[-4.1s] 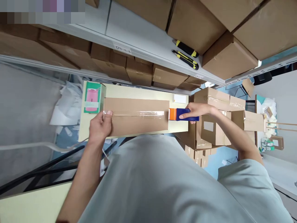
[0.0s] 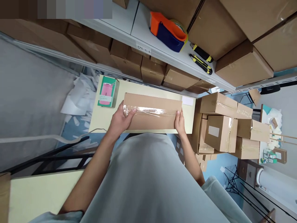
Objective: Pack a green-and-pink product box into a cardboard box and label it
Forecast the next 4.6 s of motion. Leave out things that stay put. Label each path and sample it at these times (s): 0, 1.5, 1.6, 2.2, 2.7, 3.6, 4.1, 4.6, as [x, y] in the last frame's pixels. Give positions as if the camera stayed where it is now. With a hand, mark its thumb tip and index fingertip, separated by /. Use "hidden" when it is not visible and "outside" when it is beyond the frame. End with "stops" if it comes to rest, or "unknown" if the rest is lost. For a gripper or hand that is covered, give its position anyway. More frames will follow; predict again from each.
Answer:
long brown cardboard box: [152, 112] [151, 111] [151, 111] [152, 105] [152, 107] [147, 106] [143, 108] [116, 125]
left hand: [136, 109]/[128, 100] [122, 115]/[126, 121] [121, 111]/[125, 117] [114, 102]/[124, 101] [118, 107]/[123, 107] [110, 104]/[112, 102] unknown
right hand: [179, 111]/[180, 105] [172, 128]/[171, 129] [175, 122]/[174, 123] [186, 113]/[177, 116] [179, 117]/[174, 120] [184, 112]/[184, 119] [182, 113]/[183, 121] [171, 109]/[170, 111]

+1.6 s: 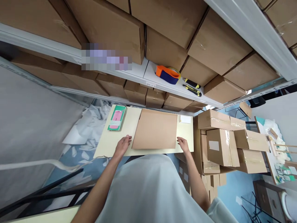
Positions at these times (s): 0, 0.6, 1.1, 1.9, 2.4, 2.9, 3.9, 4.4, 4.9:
long brown cardboard box: [155, 130] [156, 123] [156, 126] [152, 125] [149, 127] [128, 143] outside hidden hidden
left hand: [129, 133]/[132, 138] [126, 124]/[132, 123] [128, 128]/[131, 129] [122, 127]/[122, 125] unknown
right hand: [177, 138]/[176, 140] [186, 128]/[178, 132] [180, 132]/[175, 136] [184, 127]/[185, 134] [182, 128]/[184, 135] [173, 124]/[172, 127] outside outside outside

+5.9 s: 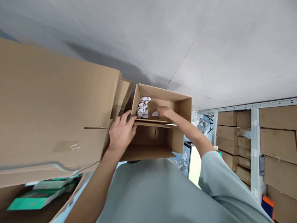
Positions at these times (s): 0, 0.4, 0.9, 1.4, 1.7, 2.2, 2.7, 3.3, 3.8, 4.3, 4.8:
crumpled white paper wad: [155, 114] [154, 115] [169, 132] [164, 136] [161, 130] stops
crumpled white paper wad: hidden hidden hidden hidden [141, 108] [142, 108] [164, 127] [151, 132] stops
crumpled white paper wad: [145, 99] [145, 99] [145, 99] [145, 99] [145, 99] [145, 99] [145, 99] [145, 99] [142, 98] [154, 101] [149, 143]
right hand: [154, 115]/[157, 111] [155, 116]/[155, 113] [170, 141]/[170, 132] [168, 144]/[165, 135] [150, 115]/[147, 109] [141, 115]/[140, 108] [162, 136]/[161, 121] [156, 143]/[155, 131] [143, 101]/[141, 97] [159, 104]/[157, 101] [152, 147]/[152, 139]

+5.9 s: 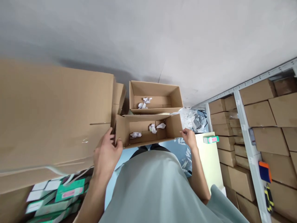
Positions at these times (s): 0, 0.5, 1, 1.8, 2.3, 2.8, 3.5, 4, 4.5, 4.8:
long brown cardboard box: [148, 129] [186, 141] [218, 167] [220, 169] [223, 165] [223, 168] [222, 170] stops
green-and-pink product box: [211, 139] [211, 139] [211, 139] [211, 139] [212, 138] [216, 137] [237, 174] [216, 168] [211, 166] [223, 169]
crumpled white paper wad: [161, 126] [187, 145] [207, 169] [208, 173] stops
crumpled white paper wad: [153, 128] [182, 142] [205, 165] [207, 166] [204, 167] stops
crumpled white paper wad: [135, 135] [176, 138] [210, 161] [213, 158] [209, 156] stops
left hand: [120, 138]/[113, 126] [171, 133]/[170, 123] [216, 156]/[214, 147] [223, 154]/[220, 148] [211, 142]/[210, 135] [218, 142]/[214, 139] [234, 167]/[237, 165] [212, 160]/[214, 161] [209, 163]/[211, 161] [217, 161]/[217, 160]
right hand: [181, 132]/[182, 135] [211, 163]/[208, 170] [236, 198]/[230, 203] [238, 198]/[233, 200] [240, 165]/[236, 166] [244, 174]/[238, 174] [247, 191]/[253, 185] [222, 179]/[223, 176] unknown

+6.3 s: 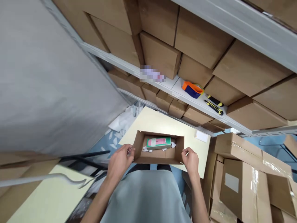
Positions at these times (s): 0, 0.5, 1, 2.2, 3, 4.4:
long brown cardboard box: [159, 148] [115, 176] outside outside outside outside
green-and-pink product box: [159, 143] [122, 169] outside outside outside outside
crumpled white paper wad: [173, 145] [149, 154] [53, 205] outside outside hidden
crumpled white paper wad: [164, 149] [142, 165] [58, 215] outside outside outside
crumpled white paper wad: [146, 149] [112, 185] outside outside outside outside
left hand: [132, 149]/[132, 152] [65, 205]/[70, 206] outside outside outside outside
right hand: [184, 150]/[183, 154] [151, 157]/[154, 162] outside outside outside outside

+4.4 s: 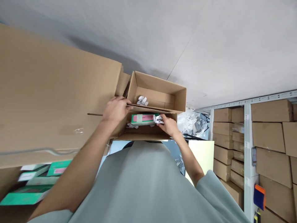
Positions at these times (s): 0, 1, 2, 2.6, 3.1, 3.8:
long brown cardboard box: [146, 125] [146, 125] [146, 125] [144, 123] [143, 130] [200, 169]
green-and-pink product box: [145, 120] [145, 120] [145, 120] [143, 120] [144, 125] [191, 160]
crumpled white paper wad: hidden hidden hidden [159, 124] [161, 127] [208, 178]
crumpled white paper wad: [152, 125] hidden hidden [149, 127] [150, 132] [192, 170]
crumpled white paper wad: [132, 126] [132, 126] [132, 126] [128, 127] [129, 131] [182, 157]
crumpled white paper wad: [158, 120] [152, 115] [152, 115] [152, 116] [154, 122] [203, 165]
crumpled white paper wad: [142, 101] [141, 102] [141, 121] [134, 119] [136, 122] [202, 164]
left hand: [130, 105]/[130, 104] [125, 105]/[130, 106] [129, 106]/[131, 105] [110, 128]/[110, 121] [107, 139]/[113, 141] [193, 163]/[189, 162]
right hand: [158, 125]/[159, 117] [135, 100]/[136, 97] [149, 119]/[148, 119] [176, 129]/[178, 131] [177, 141]/[175, 143] [213, 196]/[209, 197]

